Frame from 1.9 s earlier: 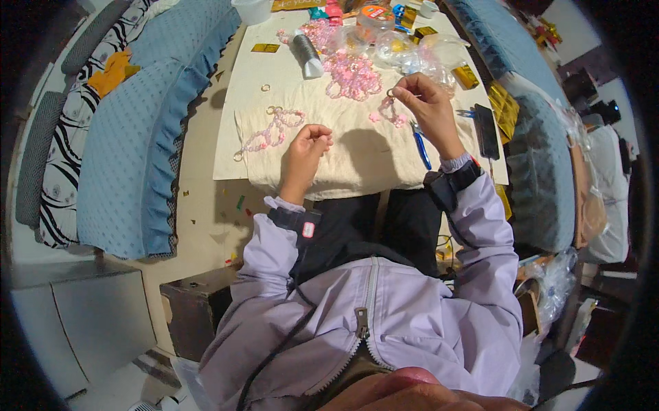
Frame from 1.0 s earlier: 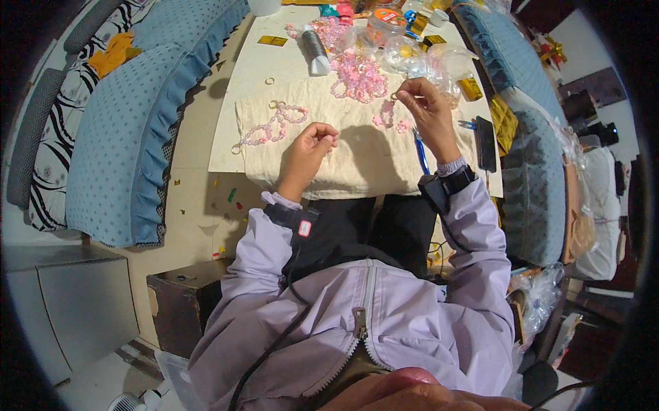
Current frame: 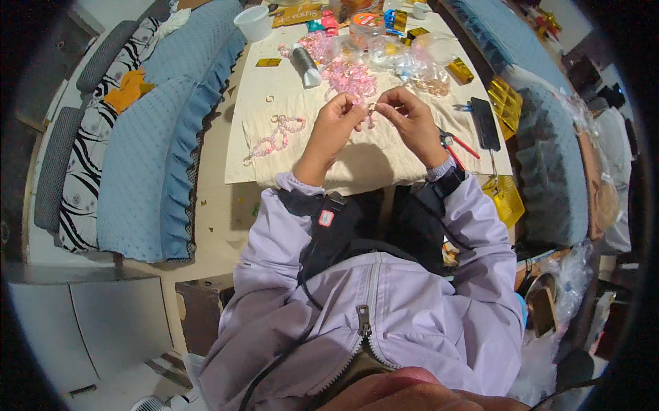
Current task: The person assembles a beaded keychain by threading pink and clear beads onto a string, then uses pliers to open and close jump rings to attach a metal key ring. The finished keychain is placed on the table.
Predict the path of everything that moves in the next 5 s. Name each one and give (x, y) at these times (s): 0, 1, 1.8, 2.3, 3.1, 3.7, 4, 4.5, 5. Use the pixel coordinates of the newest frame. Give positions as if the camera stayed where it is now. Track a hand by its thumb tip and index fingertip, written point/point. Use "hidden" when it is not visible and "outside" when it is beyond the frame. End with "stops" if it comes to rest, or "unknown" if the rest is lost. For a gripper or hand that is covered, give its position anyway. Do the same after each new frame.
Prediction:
pink beaded loop keychain with gold ring: (370, 116) (378, 112) (376, 102) (388, 112) (376, 136) (376, 133) (364, 77) hidden hidden
pink beaded loop keychain with gold ring: (292, 124) (292, 124) (292, 124) (292, 124) (292, 124) (292, 124) (292, 124) (296, 122) (300, 103)
left hand: (364, 108)/(363, 113) (381, 97)/(375, 94) (377, 75)/(373, 77) (384, 85)/(382, 87) (378, 103)/(385, 108) (360, 128)/(364, 125) (311, 119)/(313, 115) (288, 118)/(285, 116) (294, 102)/(295, 100)
right hand: (377, 107)/(380, 104) (386, 110)/(395, 92) (399, 113)/(401, 95) (388, 111)/(392, 95) (386, 111)/(395, 103) (373, 113)/(379, 112) (365, 63)/(372, 59) (417, 124)/(419, 121) (380, 102)/(380, 93)

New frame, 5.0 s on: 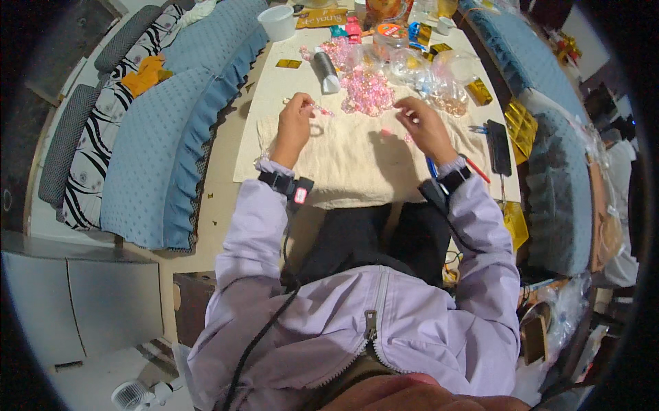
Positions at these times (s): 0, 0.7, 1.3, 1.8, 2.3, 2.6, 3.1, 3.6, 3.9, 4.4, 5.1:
pink beaded loop keychain with gold ring: (317, 109) (317, 125) (372, 174) (369, 182) (368, 157) (365, 158) (360, 151) (357, 148) (343, 142) stops
left hand: (311, 107)/(312, 105) (323, 119)/(309, 92) (368, 171)/(373, 142) (371, 163)/(377, 168) (366, 139)/(371, 141) (361, 143)/(368, 145) (354, 138)/(360, 140) (349, 136)/(356, 137) (337, 130)/(344, 132) (339, 133)/(344, 134) (347, 134)/(351, 135)
right hand: (396, 116)/(398, 107) (354, 87)/(358, 83) (386, 146)/(383, 147) (406, 146)/(405, 144) (422, 141)/(423, 137) (374, 130)/(375, 126) (358, 135)/(360, 128) (385, 131)/(384, 126) (379, 75)/(379, 72) (373, 68)/(379, 65) (374, 66)/(380, 64)

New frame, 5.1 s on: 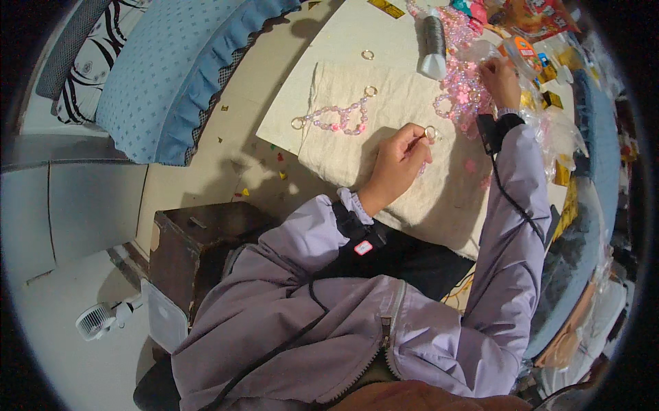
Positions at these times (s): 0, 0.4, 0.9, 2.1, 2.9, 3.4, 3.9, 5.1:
pink beaded loop keychain with gold ring: (425, 156) (423, 158) (421, 159) (420, 156) (418, 151) (419, 156) (418, 155) (424, 202)
left hand: (426, 142)/(429, 144) (424, 141)/(427, 144) (422, 140)/(426, 142) (427, 141)/(428, 143) (420, 139)/(426, 122) (426, 142)/(434, 130) (424, 143)/(434, 129) (445, 184)/(446, 192)
right hand: (481, 66)/(486, 67) (485, 60)/(486, 64) (491, 60)/(490, 65) (454, 155)/(455, 147) (462, 163)/(468, 150) (449, 160)/(451, 155) (447, 170)/(451, 161) (461, 190)/(457, 183)

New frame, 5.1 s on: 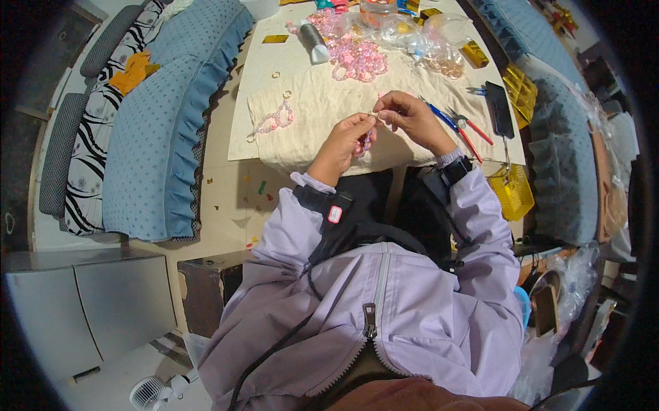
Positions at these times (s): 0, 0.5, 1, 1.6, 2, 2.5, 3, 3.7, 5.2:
pink beaded loop keychain with gold ring: (364, 141) (381, 117) (370, 134) (358, 133) stops
left hand: (369, 118)/(377, 124) (378, 130)/(375, 107) (363, 127)/(372, 121) (361, 143)/(359, 133) (354, 149)/(359, 139) (350, 130)/(352, 116) (350, 126)/(348, 115) (347, 117)/(348, 112) (359, 118)/(356, 118)
right hand: (381, 112)/(377, 111) (378, 105)/(380, 105) (375, 104)/(378, 101) (361, 102)/(364, 100) (361, 99)/(362, 94) (422, 103)/(421, 98) (385, 108)/(385, 106) (373, 110)/(374, 106) (370, 112)/(370, 110)

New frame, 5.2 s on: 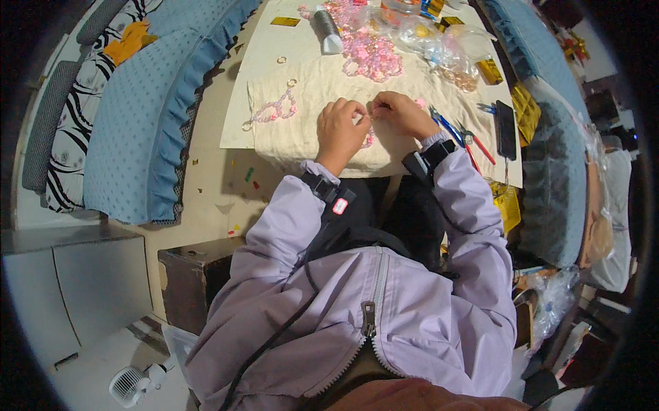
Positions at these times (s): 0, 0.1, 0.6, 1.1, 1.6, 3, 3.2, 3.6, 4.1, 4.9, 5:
pink beaded loop keychain with gold ring: (367, 133) (366, 133) (366, 133) (366, 131) (362, 138) (361, 142) (367, 140) (380, 134) stops
left hand: (365, 118)/(362, 117) (365, 118)/(362, 117) (365, 119)/(362, 117) (368, 113)/(365, 112) (367, 117)/(365, 117) (370, 122)/(365, 120) (371, 120)/(369, 119) (391, 100)/(390, 93) (379, 107)/(376, 103) stops
right hand: (377, 113)/(376, 110) (377, 113)/(378, 110) (373, 112)/(377, 106) (377, 101)/(378, 105) (376, 111)/(376, 106) (373, 113)/(375, 111) (384, 116)/(386, 115) (395, 112)/(397, 112) stops

